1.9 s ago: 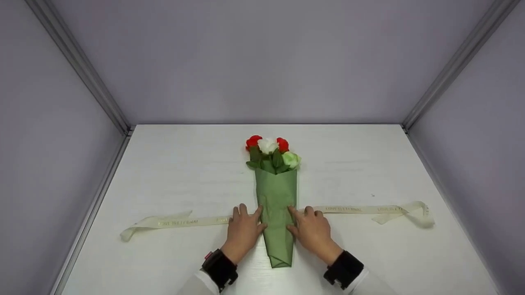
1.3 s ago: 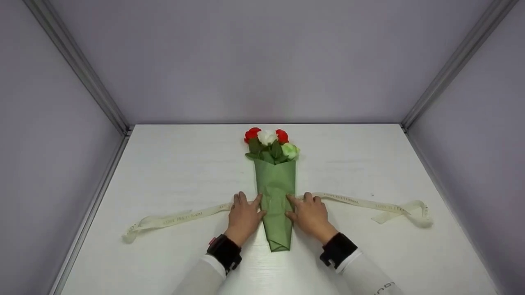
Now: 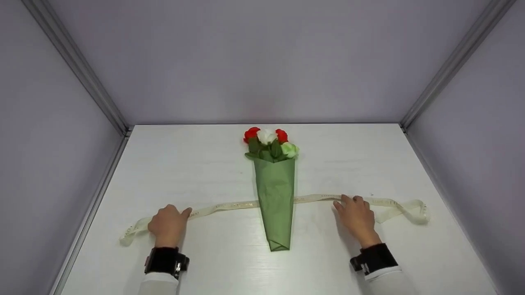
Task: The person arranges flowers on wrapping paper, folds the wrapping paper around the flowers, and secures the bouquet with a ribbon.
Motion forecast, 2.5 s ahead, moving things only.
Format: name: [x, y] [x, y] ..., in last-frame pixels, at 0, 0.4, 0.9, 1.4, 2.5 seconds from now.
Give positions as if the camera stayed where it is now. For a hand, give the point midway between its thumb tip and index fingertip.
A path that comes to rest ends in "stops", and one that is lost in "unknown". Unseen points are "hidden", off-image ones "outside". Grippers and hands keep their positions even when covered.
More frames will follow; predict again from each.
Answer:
left hand: [186, 215] [182, 216] [182, 209] [184, 185] [191, 176]
right hand: [338, 198] [352, 201] stops

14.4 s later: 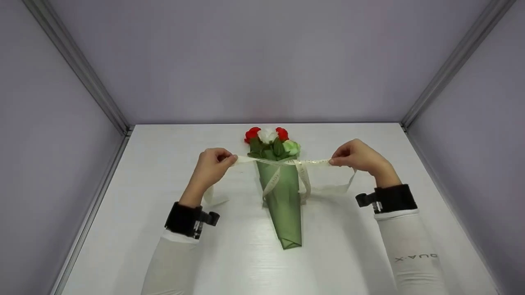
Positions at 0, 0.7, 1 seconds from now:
cream printed ribbon: [285, 163] [286, 180] [284, 186]
left hand: [237, 158] [199, 171] [189, 177]
right hand: [331, 161] [353, 170] [355, 175]

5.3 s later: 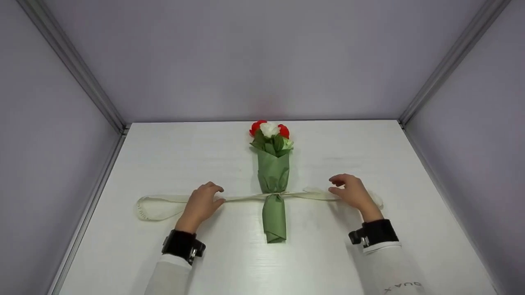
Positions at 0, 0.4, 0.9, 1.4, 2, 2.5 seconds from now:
left hand: [225, 194] [229, 201] [226, 203] [240, 200] [263, 183] [264, 178]
right hand: [330, 183] [321, 192] stops

